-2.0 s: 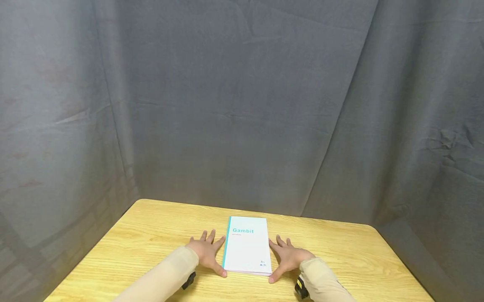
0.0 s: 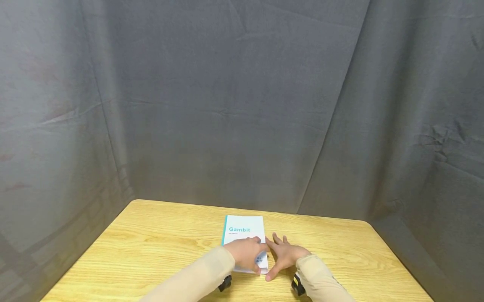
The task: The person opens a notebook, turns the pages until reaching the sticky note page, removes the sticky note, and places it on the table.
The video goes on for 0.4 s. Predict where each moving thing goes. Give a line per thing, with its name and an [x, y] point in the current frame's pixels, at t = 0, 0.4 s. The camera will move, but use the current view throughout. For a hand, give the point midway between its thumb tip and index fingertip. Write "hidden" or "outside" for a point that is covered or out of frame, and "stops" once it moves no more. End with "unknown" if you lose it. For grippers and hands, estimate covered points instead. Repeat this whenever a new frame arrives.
left hand: [269, 267] [262, 248]

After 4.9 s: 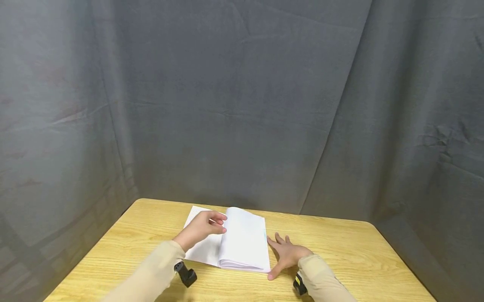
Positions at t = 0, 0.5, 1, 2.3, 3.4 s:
left hand: [228, 228] [250, 249] [251, 261] [254, 259] [245, 241]

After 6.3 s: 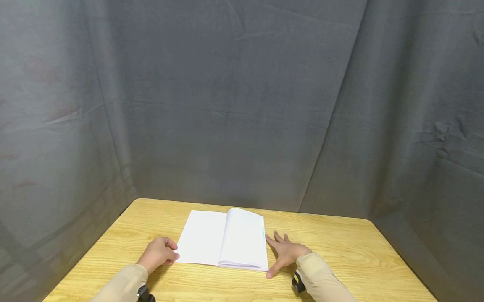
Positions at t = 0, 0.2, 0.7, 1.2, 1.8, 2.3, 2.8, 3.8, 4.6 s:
left hand: [176, 258] [177, 258] [195, 244] [239, 234] [254, 262] [253, 268] [253, 268] [254, 266] [254, 260]

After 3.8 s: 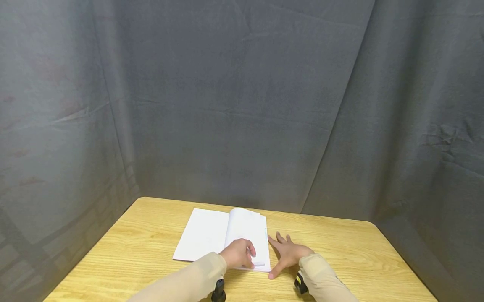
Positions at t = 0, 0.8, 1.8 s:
left hand: [255, 267] [256, 261] [250, 245]

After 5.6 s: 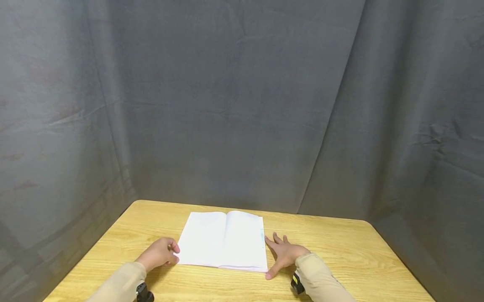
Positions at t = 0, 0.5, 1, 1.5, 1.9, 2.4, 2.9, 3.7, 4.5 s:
left hand: [177, 262] [187, 244] [234, 241] [254, 262] [255, 267] [255, 269] [254, 267] [256, 260] [248, 245]

